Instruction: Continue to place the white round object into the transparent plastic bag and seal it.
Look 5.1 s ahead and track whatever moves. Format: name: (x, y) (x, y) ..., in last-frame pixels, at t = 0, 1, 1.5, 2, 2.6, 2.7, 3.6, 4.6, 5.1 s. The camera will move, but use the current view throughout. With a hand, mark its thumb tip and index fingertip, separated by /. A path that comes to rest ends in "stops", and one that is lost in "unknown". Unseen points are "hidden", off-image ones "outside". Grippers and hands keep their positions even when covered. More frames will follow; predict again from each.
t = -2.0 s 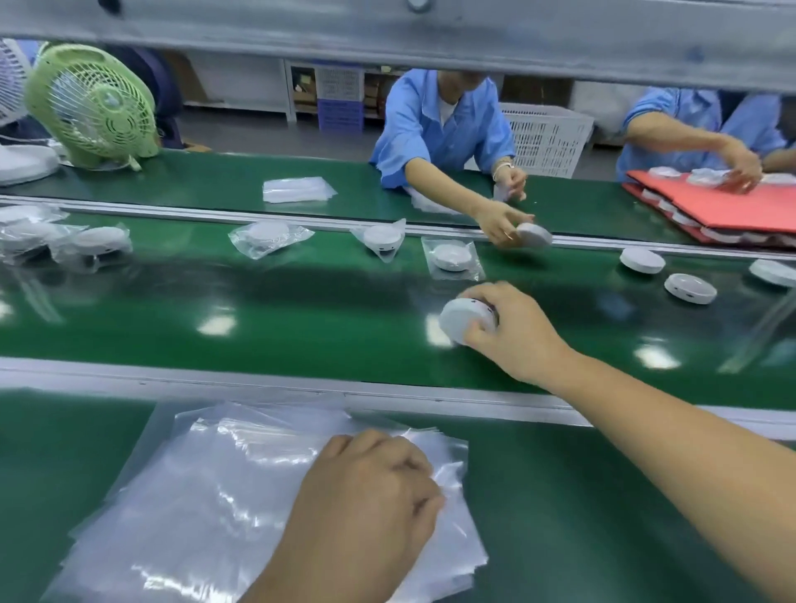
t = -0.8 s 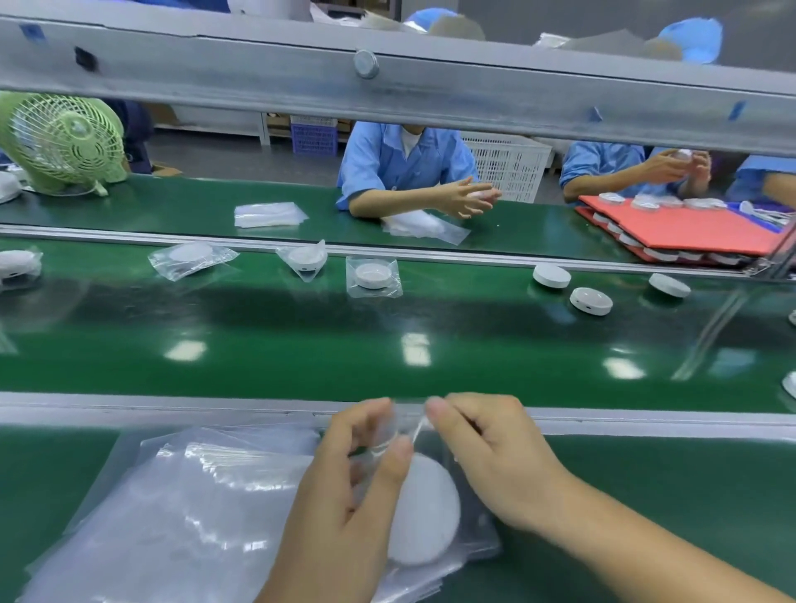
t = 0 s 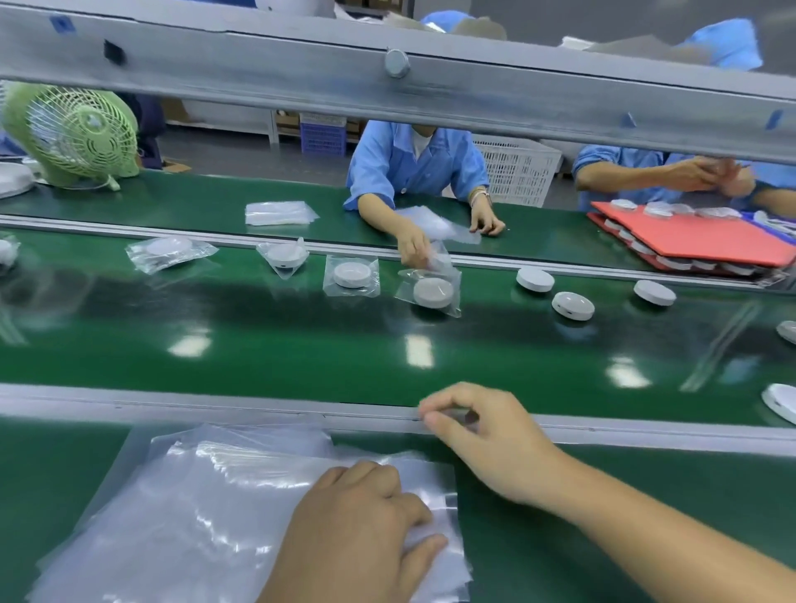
white round disc: (782, 402) (782, 402) (782, 402) (782, 402) (782, 402) (782, 402) (574, 565) (552, 541) (522, 284)
small transparent plastic bag: hidden (473, 537) (475, 567) (477, 556) (491, 545) (487, 544) (473, 536) (464, 516) (520, 266)
left hand: (450, 554)/(430, 544) (457, 565)/(457, 542) (459, 560)/(458, 536) (453, 551)/(459, 540) (456, 557)/(462, 559) (456, 557)/(459, 562) (436, 489)/(451, 490) (439, 459)/(438, 438) (456, 590)/(473, 559)
right hand: (425, 415)/(417, 415) (453, 494)/(447, 490) (452, 503)/(444, 494) (452, 502)/(444, 494) (534, 430)/(525, 414) (589, 392)/(594, 367) (507, 495)/(476, 460) (449, 441)/(485, 478) (506, 291)/(495, 297)

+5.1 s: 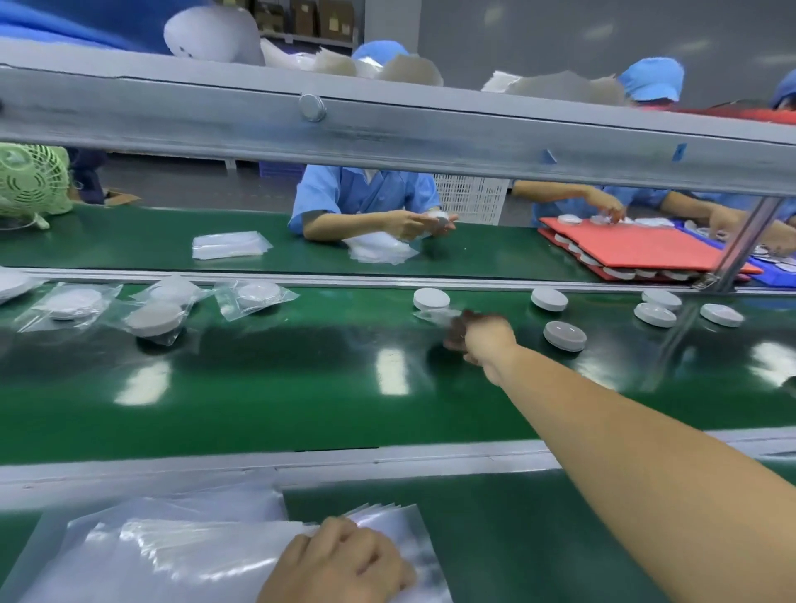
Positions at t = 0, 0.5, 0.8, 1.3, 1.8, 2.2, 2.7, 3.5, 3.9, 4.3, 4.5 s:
white round disc: (458, 331) (438, 341) stops
small transparent plastic bag: (444, 323) (435, 339) stops

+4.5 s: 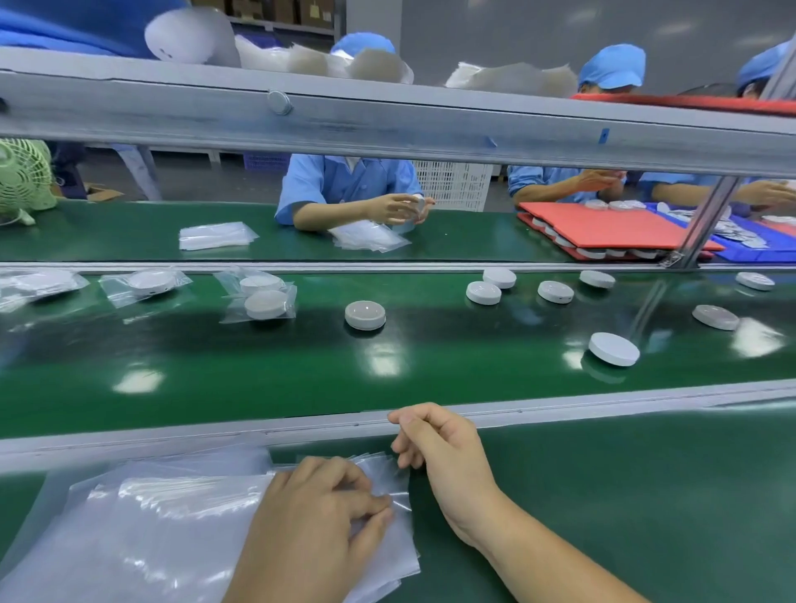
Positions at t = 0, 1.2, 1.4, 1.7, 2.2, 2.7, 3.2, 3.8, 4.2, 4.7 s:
white round disc: (613, 349) (441, 411) (414, 447) (423, 459) (428, 474) (425, 479) (415, 419) (389, 429) (438, 302) (390, 279)
small transparent plastic bag: (391, 495) (365, 414) (361, 434) (352, 450) (373, 468) (374, 473) (386, 400) (382, 419) (435, 305) (392, 276)
left hand: (396, 521)/(393, 524) (375, 479)/(383, 469) (380, 479)/(387, 467) (399, 526)/(394, 519) (387, 513)/(393, 479) (371, 490)/(376, 492) (428, 511)/(430, 450) (395, 472)/(375, 423) (409, 546)/(413, 541) (401, 536)/(400, 529)
right hand: (401, 418)/(386, 422) (480, 424)/(448, 404) (457, 458)/(431, 448) (466, 468)/(442, 458) (457, 492)/(445, 470) (459, 492)/(440, 475) (449, 487)/(454, 453) (406, 431)/(411, 426) (434, 333)/(425, 327) (417, 447)/(406, 445)

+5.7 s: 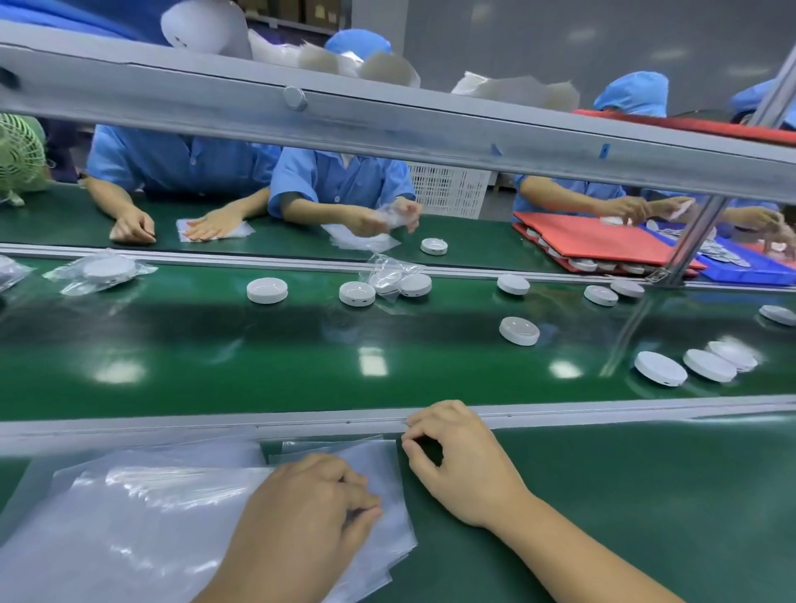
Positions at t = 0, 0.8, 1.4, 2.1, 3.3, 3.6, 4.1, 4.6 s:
white round disc: (519, 331) (481, 324) (406, 381) (419, 433) (362, 511) (387, 362) (354, 305) (354, 305)
white round disc: (660, 368) (660, 368) (660, 368) (660, 368) (660, 368) (660, 368) (660, 368) (428, 430)
small transparent plastic bag: (377, 487) (372, 468) (358, 477) (353, 477) (364, 499) (391, 365) (359, 305) (359, 305)
left hand: (380, 557)/(378, 535) (382, 522)/(377, 537) (360, 474)/(358, 481) (355, 476)/(353, 481) (377, 449)/(380, 433) (387, 494)/(383, 458) (386, 523)/(387, 534) (350, 490)/(344, 502)
right hand: (410, 443)/(404, 442) (462, 329)/(476, 322) (419, 374)/(412, 358) (440, 425)/(424, 408) (367, 464)/(383, 468) (423, 306)/(419, 336) (437, 346)/(448, 339) (452, 450)/(427, 428)

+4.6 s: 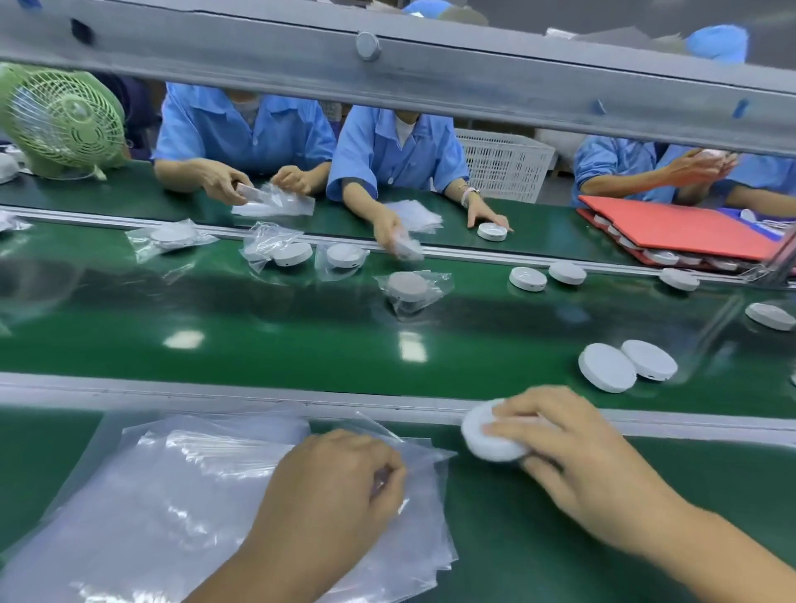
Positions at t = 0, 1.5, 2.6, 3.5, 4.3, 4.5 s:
white round disc: (498, 430) (497, 494) (327, 285) stops
white round disc: (607, 367) (607, 367) (469, 363) (439, 498) (439, 277) (439, 277)
white round disc: (649, 359) (649, 359) (649, 359) (649, 359) (426, 344) (435, 353)
small transparent plastic bag: (408, 460) (456, 494) (329, 291) stops
small transparent plastic bag: hidden hidden (410, 476) (448, 505) (438, 277) (438, 277)
left hand: (400, 482)/(393, 492) (475, 509)/(465, 464) (438, 578)/(435, 568) (466, 527)/(443, 439) (436, 561)/(435, 546) (425, 555)/(425, 551)
right hand: (512, 450)/(487, 424) (492, 504)/(513, 498) (418, 332)/(424, 334) (465, 463)/(464, 459) (409, 336)/(424, 319) (421, 350)/(434, 326)

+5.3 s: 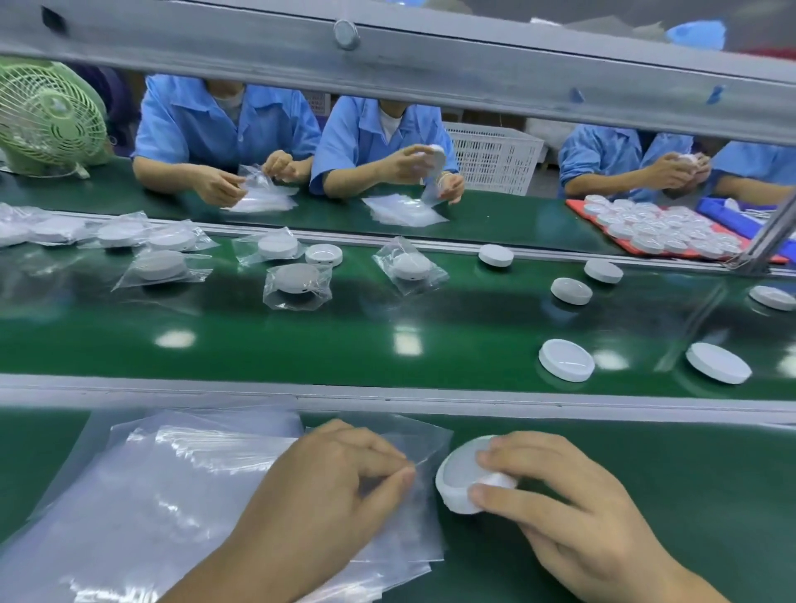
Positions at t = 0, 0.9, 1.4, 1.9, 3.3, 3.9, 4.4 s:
white round disc: (474, 475) (437, 366) (421, 280) (353, 270) stops
white round disc: (566, 359) (566, 359) (566, 359) (566, 359) (427, 435) (456, 285) (440, 292)
white round disc: (719, 363) (719, 363) (719, 363) (719, 363) (719, 363) (719, 363) (536, 367)
small transparent plastic bag: (408, 458) (444, 363) (414, 276) (357, 272) stops
small transparent plastic bag: hidden hidden (407, 459) (405, 469) (428, 439) (456, 286) (442, 297)
left hand: (418, 475)/(429, 469) (425, 381)/(432, 363) (442, 507)/(446, 489) (414, 529)/(412, 535) (441, 454)/(419, 397) (419, 507)/(418, 481) (416, 501)/(414, 488)
right hand: (506, 470)/(477, 466) (456, 346)/(483, 387) (457, 263)/(448, 280) (422, 297)/(432, 290) (446, 460)/(437, 402) (472, 287)/(458, 285) (510, 336)/(524, 355)

